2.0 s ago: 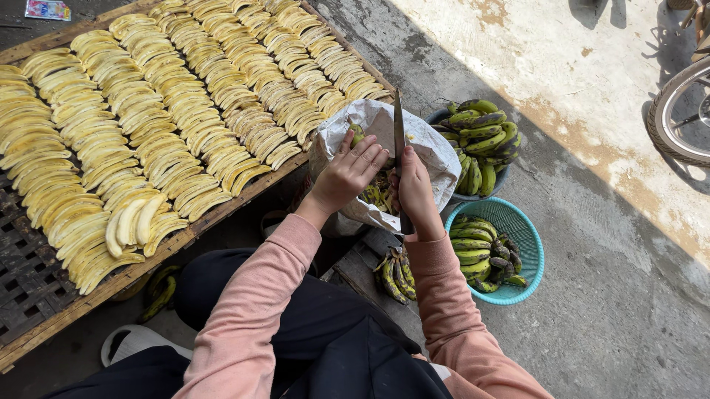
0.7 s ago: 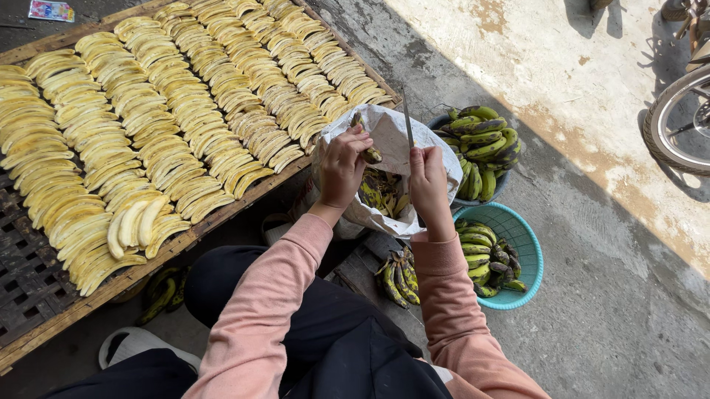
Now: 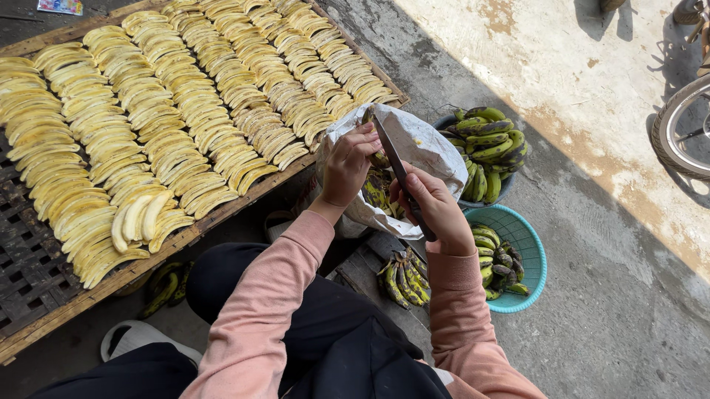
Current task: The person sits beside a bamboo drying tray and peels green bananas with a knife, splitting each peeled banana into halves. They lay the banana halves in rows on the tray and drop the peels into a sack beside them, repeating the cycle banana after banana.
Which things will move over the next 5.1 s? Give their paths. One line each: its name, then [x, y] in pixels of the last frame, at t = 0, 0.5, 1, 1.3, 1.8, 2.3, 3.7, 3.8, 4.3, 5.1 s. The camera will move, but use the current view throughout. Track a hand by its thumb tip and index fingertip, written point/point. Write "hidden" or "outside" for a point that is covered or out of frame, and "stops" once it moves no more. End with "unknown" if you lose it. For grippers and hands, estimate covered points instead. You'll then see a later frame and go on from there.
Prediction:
kitchen knife with dark handle: [402, 175] [399, 177] [416, 154] [406, 170] [403, 116] [398, 125] [463, 124] [456, 130] [425, 154] [333, 177]
small green banana (first): [374, 139] [372, 135] [372, 133] [347, 125] [374, 149] [368, 150] [385, 150] [378, 142] [314, 135] [313, 138]
left hand: [373, 148]/[377, 147] [372, 143]/[375, 141] [384, 143]/[378, 124] [340, 118]/[339, 102] [381, 140]/[376, 128] [370, 127]/[377, 125] [381, 164]/[390, 148] [378, 149]/[382, 137] [283, 104]/[299, 104] [290, 114]/[304, 104]
right hand: [408, 177]/[391, 160] [405, 178]/[392, 153] [423, 147]/[410, 136] [411, 156]/[400, 151] [382, 136]/[384, 130] [381, 135]/[380, 139] [449, 127]/[447, 131] [442, 132]/[442, 136] [415, 159]/[425, 155] [338, 187]/[334, 154]

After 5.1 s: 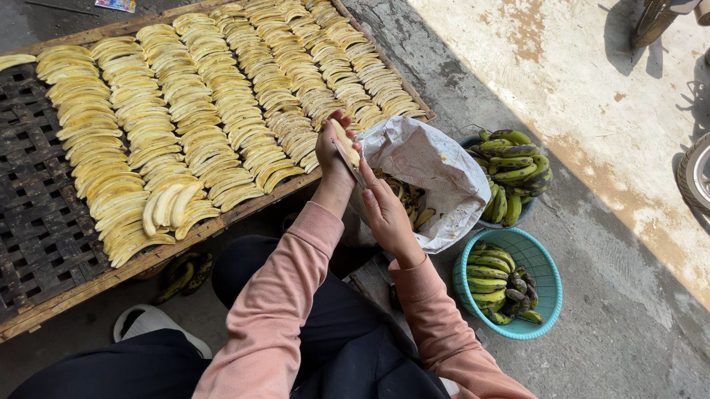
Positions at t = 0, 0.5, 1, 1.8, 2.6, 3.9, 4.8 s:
kitchen knife with dark handle: [361, 184] [348, 177] [321, 176] [357, 173] [551, 280] [450, 188] [433, 197]
small green banana (first): [345, 144] [337, 152] [312, 162] [157, 208] [180, 198] stops
small green banana (second): hidden hidden hidden hidden hidden [432, 179] [373, 131]
small bunch of dark-spotted bananas: [422, 291] [422, 291] [422, 291] hidden [418, 306] [420, 295] [420, 295]
left hand: [323, 120]/[338, 112] [318, 125]/[333, 122] [306, 142]/[311, 135] [177, 170]/[169, 164] [416, 308]/[441, 319] [429, 185]/[441, 168] [375, 129]/[369, 114]
right hand: [365, 194]/[364, 161] [351, 187]/[349, 156] [323, 182]/[320, 154] [359, 187]/[368, 146] [542, 288]/[583, 276] [451, 199]/[461, 173] [443, 181]/[441, 179]

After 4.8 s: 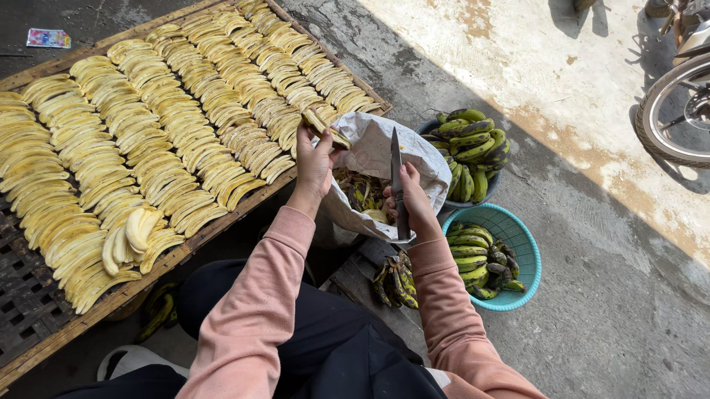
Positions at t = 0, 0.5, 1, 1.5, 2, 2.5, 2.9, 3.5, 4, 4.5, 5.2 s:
kitchen knife with dark handle: [398, 185] [391, 133] [415, 168] [389, 165] [458, 111] [379, 151] [385, 145] [372, 168] [386, 163] [343, 177] [315, 180]
small green banana (second): [325, 130] [366, 146] [326, 131] [351, 149] [373, 162] [350, 142] [351, 145] [334, 150] [309, 144] [319, 145] [297, 151]
left hand: [326, 128]/[318, 113] [371, 151]/[369, 135] [317, 128]/[313, 117] [355, 139]/[360, 137] [364, 165]/[369, 158] [355, 132]/[343, 117] [355, 134]/[354, 117] [318, 119]/[330, 119] [291, 112]/[296, 111] [296, 122]/[310, 117] [272, 131]/[283, 126]
right hand: [404, 168]/[403, 166] [374, 136]/[377, 133] [407, 152]/[403, 153] [370, 165]/[374, 154] [446, 117]/[445, 119] [360, 165]/[362, 152] [372, 150]/[372, 149] [356, 176]/[361, 147] [363, 171]/[372, 150] [350, 180]/[343, 151] [320, 189]/[312, 161]

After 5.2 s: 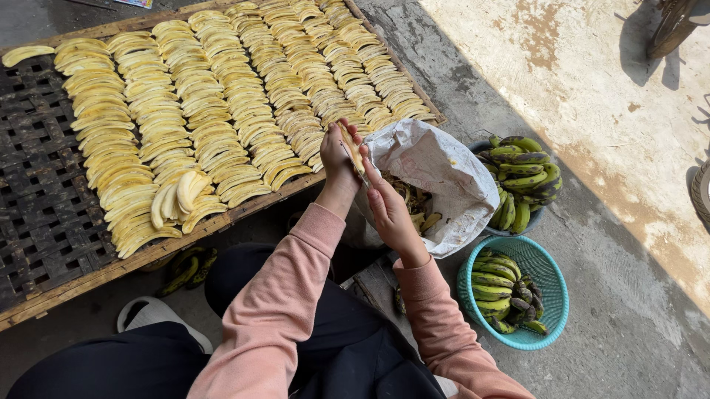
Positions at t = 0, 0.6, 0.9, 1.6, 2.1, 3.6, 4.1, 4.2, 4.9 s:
kitchen knife with dark handle: [366, 181] [320, 176] [273, 161] [479, 224] [575, 332] [498, 268] [451, 206] [449, 200] [446, 179]
small green banana (second): [351, 149] [310, 158] [265, 164] [172, 192] stops
small green banana (third): hidden hidden hidden hidden hidden [455, 253] [423, 184] [424, 182] [387, 145]
left hand: [331, 124]/[343, 121] [297, 139]/[304, 129] [258, 135]/[269, 130] [259, 131]/[238, 115] [414, 321]/[439, 316] [463, 272]/[467, 249] [436, 201]/[444, 189] [434, 197]/[443, 186] [378, 134]/[387, 125]
right hand: [369, 191]/[367, 161] [319, 174]/[311, 151] [282, 175]/[273, 140] [477, 241]/[504, 211] [565, 338]/[606, 327] [502, 272]/[507, 249] [452, 218]/[458, 197] [452, 204]/[450, 193] [450, 163]/[441, 173]

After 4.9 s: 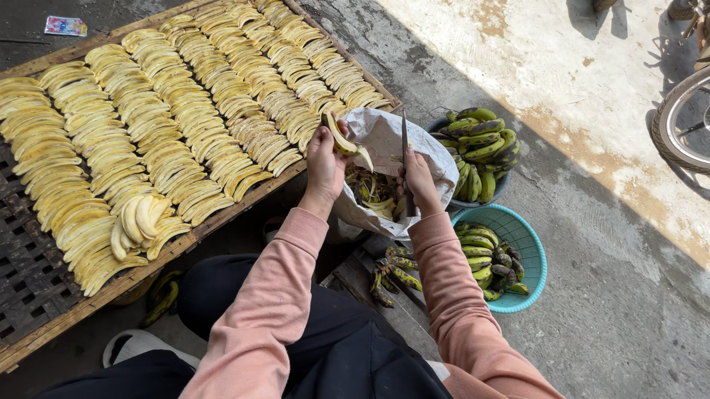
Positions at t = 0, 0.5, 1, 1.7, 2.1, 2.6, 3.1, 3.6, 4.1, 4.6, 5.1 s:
kitchen knife with dark handle: [406, 161] [398, 147] [390, 148] [390, 123] [404, 136] [395, 143] [414, 146] [335, 176] [313, 171] [304, 169] [273, 173]
small green banana (third): [339, 136] [349, 134] [361, 141] [368, 140] [349, 146] [356, 135] [335, 115] [307, 131] [289, 134] [297, 150] [266, 168]
left hand: [329, 127]/[336, 117] [356, 129]/[351, 112] [357, 133]/[359, 120] [377, 144]/[377, 135] [345, 126]/[354, 124] [363, 131]/[359, 123] [341, 122]/[317, 100] [279, 106]/[294, 99] [261, 118]/[277, 108] [278, 128]/[282, 121] [242, 140]/[260, 135]
right hand: [407, 144]/[400, 155] [378, 154]/[384, 149] [377, 156]/[376, 152] [375, 133]/[375, 130] [386, 133]/[385, 135] [374, 155]/[383, 134] [407, 146]/[415, 137] [344, 177]/[335, 150] [321, 182]/[310, 155] [308, 173]/[299, 146] [278, 177]/[269, 153]

